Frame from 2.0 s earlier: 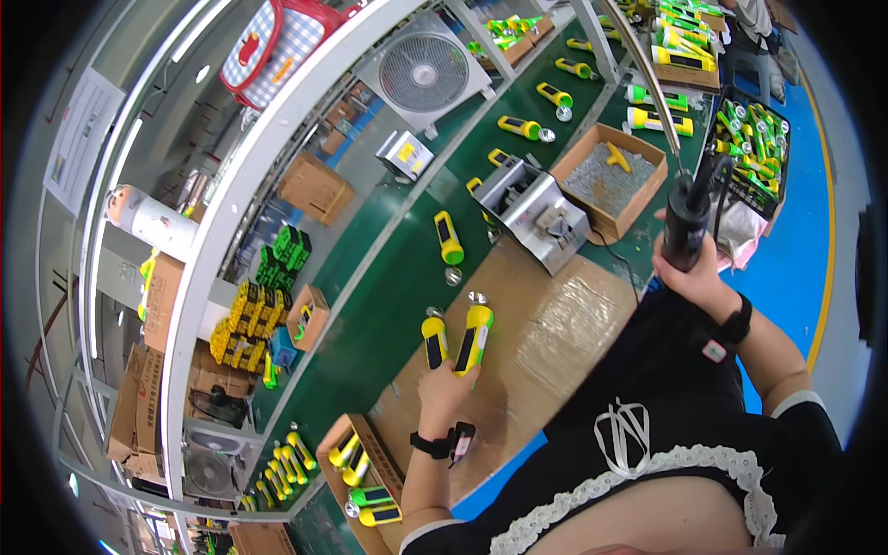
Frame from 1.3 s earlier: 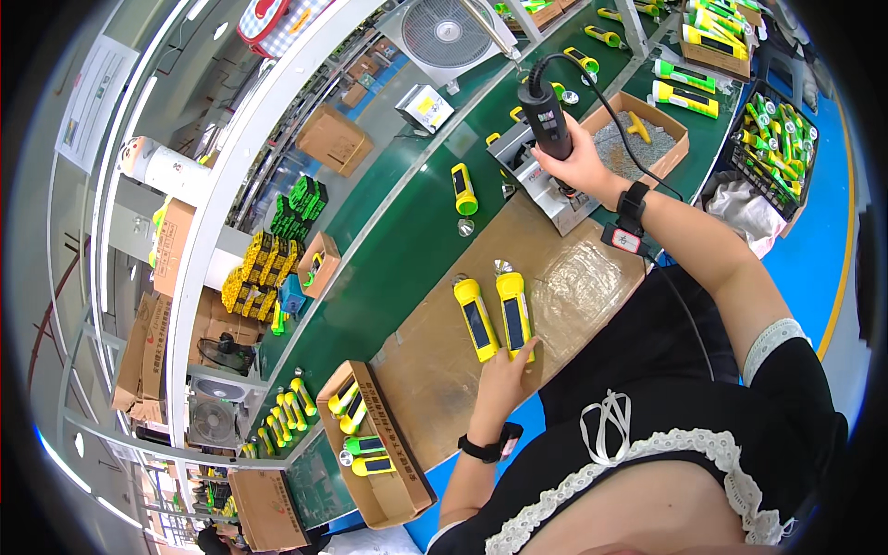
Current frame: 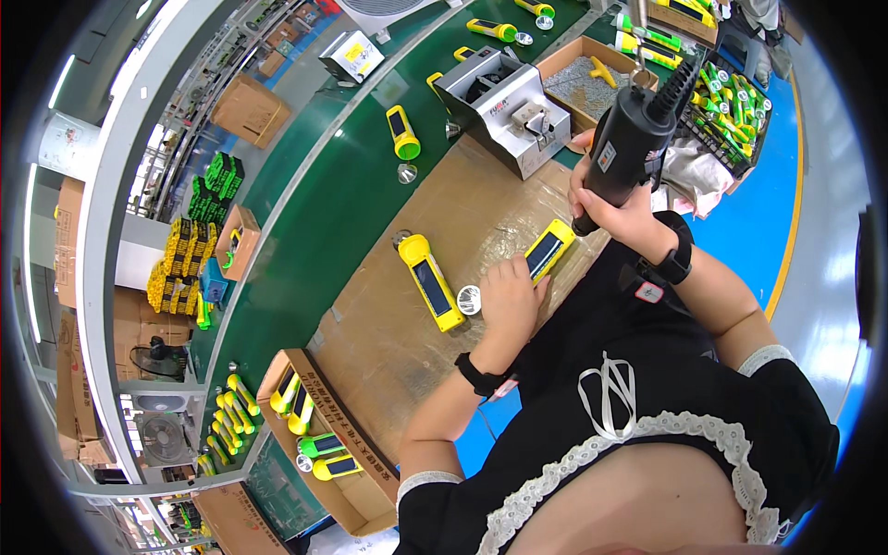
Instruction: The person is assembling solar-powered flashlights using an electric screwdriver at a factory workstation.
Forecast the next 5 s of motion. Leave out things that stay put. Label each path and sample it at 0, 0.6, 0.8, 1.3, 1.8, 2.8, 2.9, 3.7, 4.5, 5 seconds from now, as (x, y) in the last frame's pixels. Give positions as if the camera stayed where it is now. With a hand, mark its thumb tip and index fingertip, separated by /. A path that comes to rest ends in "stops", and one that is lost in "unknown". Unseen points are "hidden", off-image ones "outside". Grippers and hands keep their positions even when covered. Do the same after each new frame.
black electric screwdriver: (623, 153) (624, 157) (625, 160) (629, 160) (605, 171) (564, 43) (561, 40) (611, 122) (575, 126) (574, 119)
left hand: (544, 280)/(520, 261) (546, 280)/(520, 250) (546, 280)/(520, 251) (545, 276)/(517, 249) (549, 282)/(522, 251) (536, 290)/(517, 276) (538, 290)/(519, 275) (545, 288)/(527, 262) (544, 280)/(509, 247) (547, 279)/(520, 256)
right hand: (575, 194)/(573, 140) (578, 191)/(581, 137) (577, 195)/(580, 142) (577, 192)/(582, 137) (566, 210)/(564, 166) (531, 64)/(532, 28) (528, 66)/(529, 31) (568, 156)/(570, 105) (547, 159)/(543, 124) (546, 156)/(536, 97)

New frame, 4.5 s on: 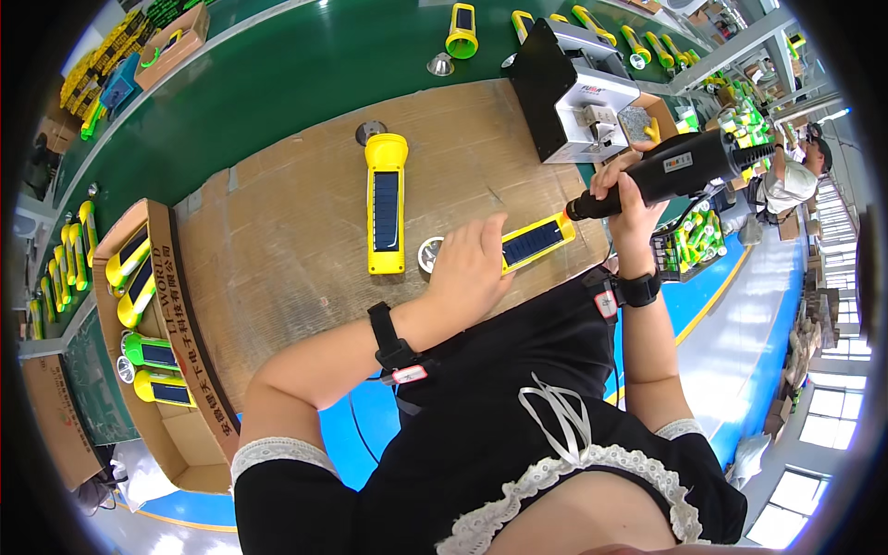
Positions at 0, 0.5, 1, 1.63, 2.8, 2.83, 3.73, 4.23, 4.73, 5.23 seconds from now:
black electric screwdriver: (666, 171) (683, 170) (706, 124) (692, 90) (666, 198) (665, 198) (641, 204) (708, 118) (704, 179) (680, 266)
left hand: (508, 272)/(500, 218) (511, 273)/(503, 235) (514, 280)/(511, 247) (512, 275)/(511, 232) (511, 277)/(524, 232) (511, 278)/(524, 232) (507, 274)/(505, 225) (504, 273)/(504, 226) (511, 269)/(501, 238) (511, 267)/(501, 238)
right hand: (619, 173)/(634, 142) (640, 175)/(658, 122) (677, 103)/(692, 89) (660, 77)/(676, 59) (601, 206)/(625, 147) (600, 206)/(624, 148) (562, 218)/(591, 159) (674, 98)/(698, 82) (671, 166)/(687, 132) (623, 265)/(658, 202)

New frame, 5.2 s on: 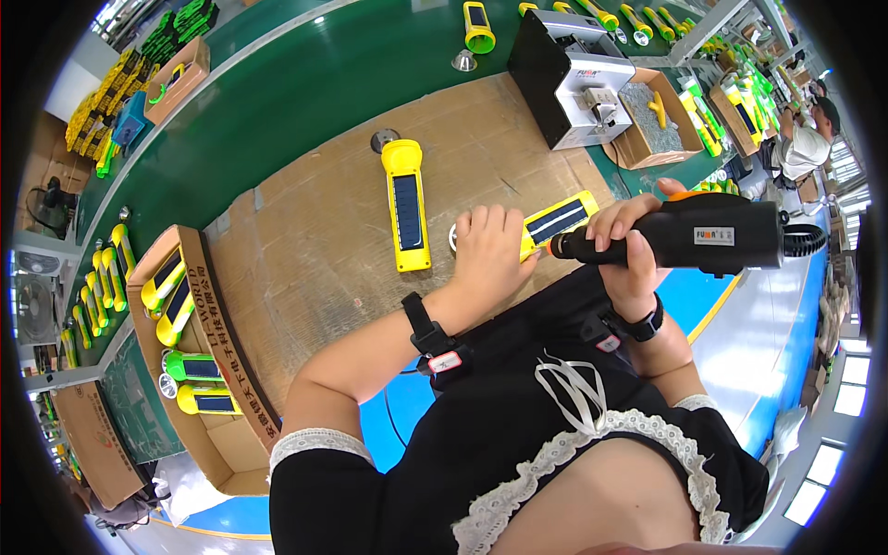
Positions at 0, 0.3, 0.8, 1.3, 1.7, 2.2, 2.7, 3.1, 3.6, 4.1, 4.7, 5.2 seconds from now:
black electric screwdriver: (687, 234) (663, 227) (610, 213) (676, 224) (653, 277) (657, 261) (714, 138) (663, 59) (713, 189) (695, 210) (662, 201) (731, 140)
yellow solar flashlight: (549, 225) (545, 223) (536, 249) (570, 234) (462, 124) (462, 20) stops
yellow solar flashlight: (407, 205) (407, 205) (407, 205) (407, 205) (407, 205) (407, 205) (485, 246) (558, 269) (531, 228) stops
left hand: (532, 254)/(518, 226) (530, 254)/(519, 225) (509, 265)/(513, 233) (489, 264)/(489, 229) (418, 172)/(401, 154) (412, 84)/(406, 74) (441, 254)/(440, 203) (516, 285)/(515, 252) (496, 256)/(492, 220) (497, 259)/(495, 224) (496, 259)/(498, 223) (498, 258)/(504, 225)
right hand: (631, 239)/(659, 174) (597, 232)/(627, 171) (546, 239)/(574, 191) (648, 252)/(681, 203) (631, 293)/(664, 259) (628, 270)/(649, 243) (679, 144)/(689, 122) (631, 61)/(647, 48) (671, 184)/(688, 140) (647, 203)/(669, 159) (606, 199)/(625, 164) (684, 127)/(701, 93)

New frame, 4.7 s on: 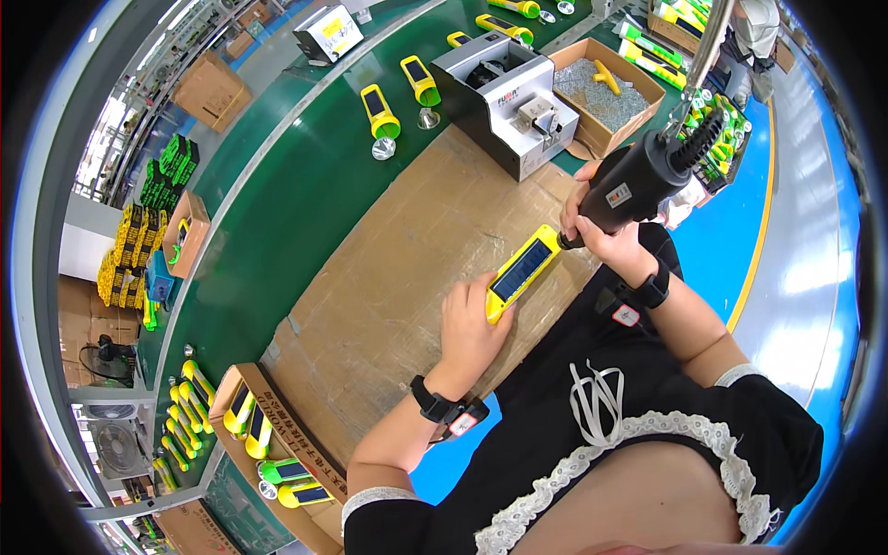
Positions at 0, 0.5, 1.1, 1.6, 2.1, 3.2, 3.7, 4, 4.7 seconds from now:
black electric screwdriver: (629, 189) (661, 88) (570, 27) (619, 131) (605, 132) (640, 95) (570, 31) (634, 109) (597, 239)
yellow solar flashlight: (520, 273) (523, 274) (523, 275) (528, 277) (528, 276) (524, 274) (516, 278) (507, 282) (489, 296)
left hand: (508, 305)/(495, 276) (509, 305)/(501, 274) (510, 305)/(499, 276) (511, 308)/(503, 276) (511, 308)/(504, 276) (512, 306)/(500, 275) (507, 304)/(477, 271) (509, 300)/(479, 267) (512, 301)/(483, 265)
right hand: (573, 217)/(577, 173) (603, 110)/(609, 56) (536, 56)/(543, 32) (569, 165)/(570, 111) (557, 170)/(558, 117) (587, 115)/(600, 51) (537, 56)/(539, 20) (589, 132)/(591, 68) (535, 272)/(547, 196)

